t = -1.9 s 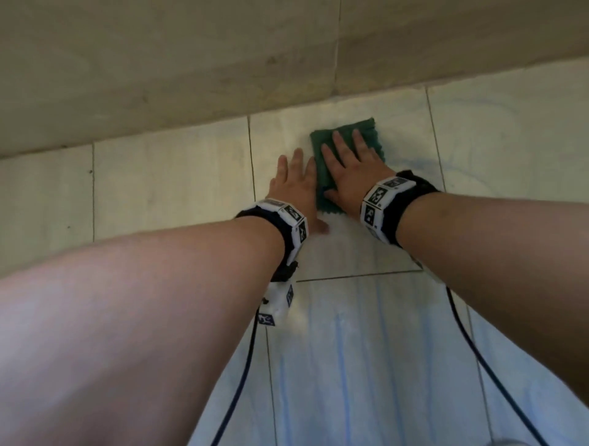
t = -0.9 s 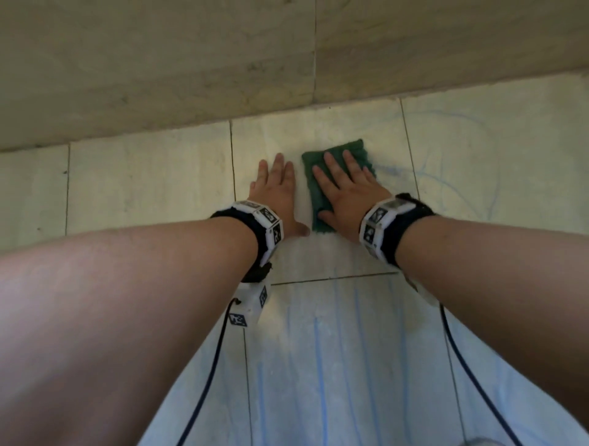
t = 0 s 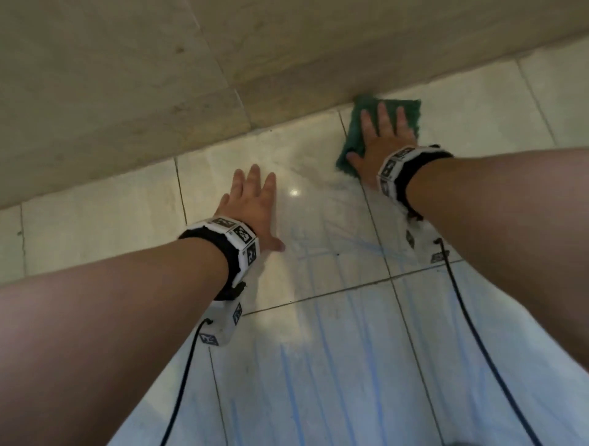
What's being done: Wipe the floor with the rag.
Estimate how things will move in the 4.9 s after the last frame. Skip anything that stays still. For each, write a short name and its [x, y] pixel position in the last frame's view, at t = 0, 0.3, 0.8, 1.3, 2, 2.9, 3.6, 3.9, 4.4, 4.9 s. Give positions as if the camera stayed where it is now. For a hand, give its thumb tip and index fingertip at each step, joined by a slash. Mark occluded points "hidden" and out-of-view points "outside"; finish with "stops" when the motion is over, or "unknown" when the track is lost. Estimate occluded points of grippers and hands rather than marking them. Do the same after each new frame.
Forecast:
green rag: [379, 135] [395, 144] [405, 152] [322, 197] [314, 241] [326, 252] [264, 296] [428, 274] [377, 253] [467, 166]
left hand: [284, 247]/[268, 173] [293, 243]/[274, 169] [292, 242]/[274, 169] [292, 243]/[276, 170] [287, 239]/[273, 170] [275, 265]/[262, 202] [241, 269]/[243, 218] [265, 283]/[256, 220] [312, 268]/[293, 204] [347, 253]/[322, 182]
right hand: [345, 155]/[366, 112] [354, 163]/[381, 119] [364, 180]/[394, 125] [296, 234]/[301, 174] [283, 278]/[291, 216] [301, 282]/[315, 219] [239, 331]/[245, 266] [374, 273]/[433, 235] [332, 274]/[368, 219] [402, 184]/[454, 141]

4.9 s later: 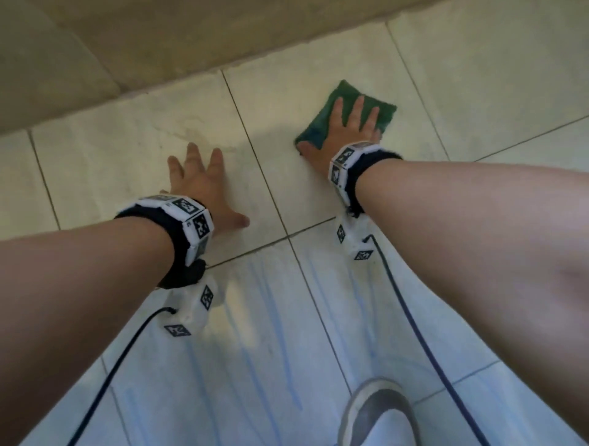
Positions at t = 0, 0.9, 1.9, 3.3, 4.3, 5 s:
green rag: [347, 121] [208, 142] [203, 248] [196, 265] stops
left hand: [247, 219]/[214, 148] [203, 231]/[165, 158] [159, 279]/[136, 232] unknown
right hand: [294, 144]/[337, 100] [176, 188]/[188, 124] [187, 289]/[190, 219] unknown

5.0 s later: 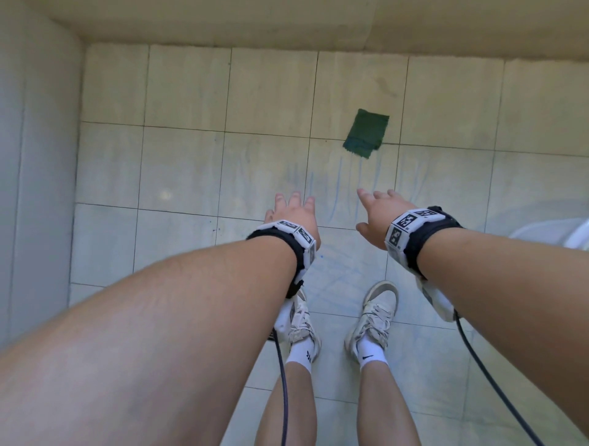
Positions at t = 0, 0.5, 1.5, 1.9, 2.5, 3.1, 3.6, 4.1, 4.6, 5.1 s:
green rag: [366, 133] [366, 133] [364, 134] [366, 171] [363, 149] [350, 209] [377, 170] [374, 178] [358, 192] [360, 184]
left hand: [301, 232]/[307, 193] [331, 220]/[334, 184] [329, 185]/[326, 161] [330, 188]/[327, 161] [330, 191]/[330, 161] [328, 190]/[330, 161] [332, 195]/[334, 165] stops
right hand: [360, 221]/[363, 186] [382, 210]/[382, 178] [352, 145]/[359, 125] [355, 180]/[362, 161] [349, 155]/[358, 134] [337, 214]/[347, 193] [363, 174]/[378, 155] [360, 184]/[374, 160] [344, 202]/[353, 175] [345, 196]/[355, 168]

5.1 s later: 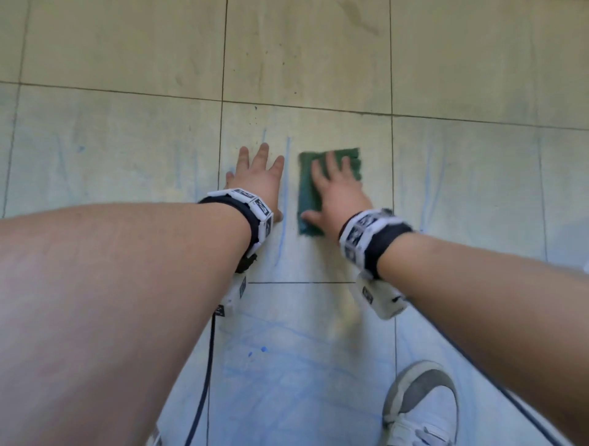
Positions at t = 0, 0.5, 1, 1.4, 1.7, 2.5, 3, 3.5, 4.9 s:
green rag: [329, 189] [370, 123] [315, 236] [403, 204] [345, 249] [387, 235] [500, 253] [422, 231] [457, 161]
left hand: [277, 215]/[276, 155] [276, 213]/[274, 154] [277, 211]/[276, 154] [303, 229]/[309, 168] [308, 230]/[315, 170] [345, 247]/[347, 189] [341, 248]/[344, 189] [343, 248]/[346, 188] [353, 227]/[352, 164]
right hand: [303, 214]/[317, 158] [341, 139]/[366, 93] [298, 268]/[299, 209] [368, 212]/[404, 174] [317, 271]/[338, 220] [351, 246]/[384, 204] [465, 242]/[515, 233] [395, 252]/[416, 200] [421, 165]/[455, 132]

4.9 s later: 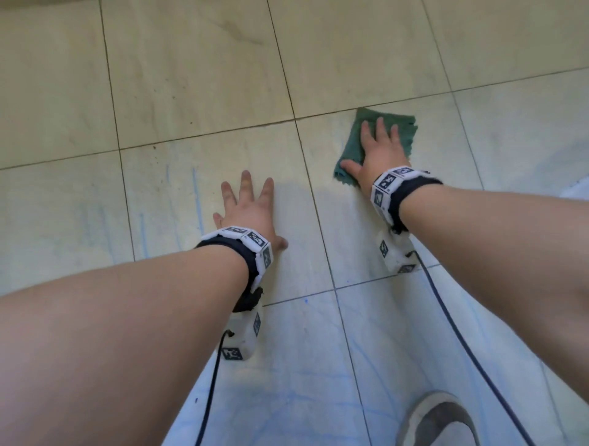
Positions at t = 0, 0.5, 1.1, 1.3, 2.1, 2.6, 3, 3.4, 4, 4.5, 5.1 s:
green rag: [375, 148] [376, 146] [405, 162] [319, 195] [387, 230] [331, 245] [443, 229] [327, 234] [241, 225] [240, 221] [196, 176]
left hand: [283, 241]/[267, 178] [282, 240]/[268, 178] [283, 240]/[269, 177] [285, 239]/[269, 176] [284, 238]/[268, 178] [285, 237]/[268, 176] [286, 237]/[269, 176] [286, 236]/[269, 175] [220, 253]/[207, 208] [265, 245]/[254, 193] [226, 198]/[209, 151]
right hand: [341, 161]/[368, 120] [342, 162]/[364, 122] [366, 168]/[399, 139] [287, 218]/[302, 175] [355, 245]/[378, 205] [299, 265]/[318, 219] [406, 231]/[443, 203] [294, 253]/[310, 207] [228, 255]/[219, 211] [262, 257]/[272, 197] [234, 254]/[240, 175]

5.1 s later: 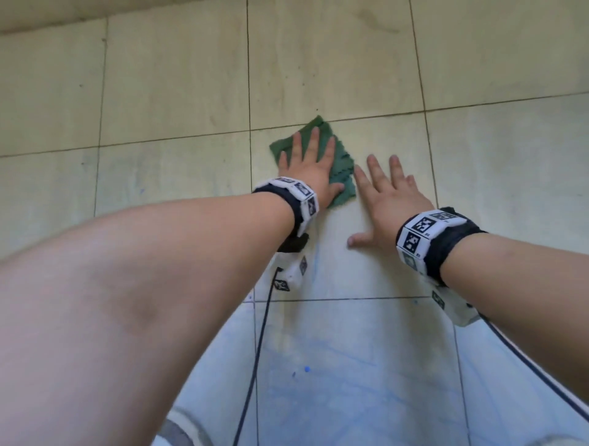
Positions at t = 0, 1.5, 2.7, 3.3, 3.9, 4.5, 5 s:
green rag: [314, 161] [249, 209] [331, 254] [239, 244] [255, 248] [256, 220] [143, 170]
left hand: [340, 185]/[330, 138] [269, 225]/[262, 184] [352, 286]/[350, 237] [263, 261]/[250, 221] [280, 271]/[273, 229] [274, 245]/[272, 203] [169, 183]/[156, 151]
right hand: [343, 242]/[359, 164] [344, 244]/[362, 166] [354, 236]/[365, 168] [355, 238]/[368, 174] [351, 237]/[367, 174] [276, 261]/[280, 176] [236, 250]/[258, 160]

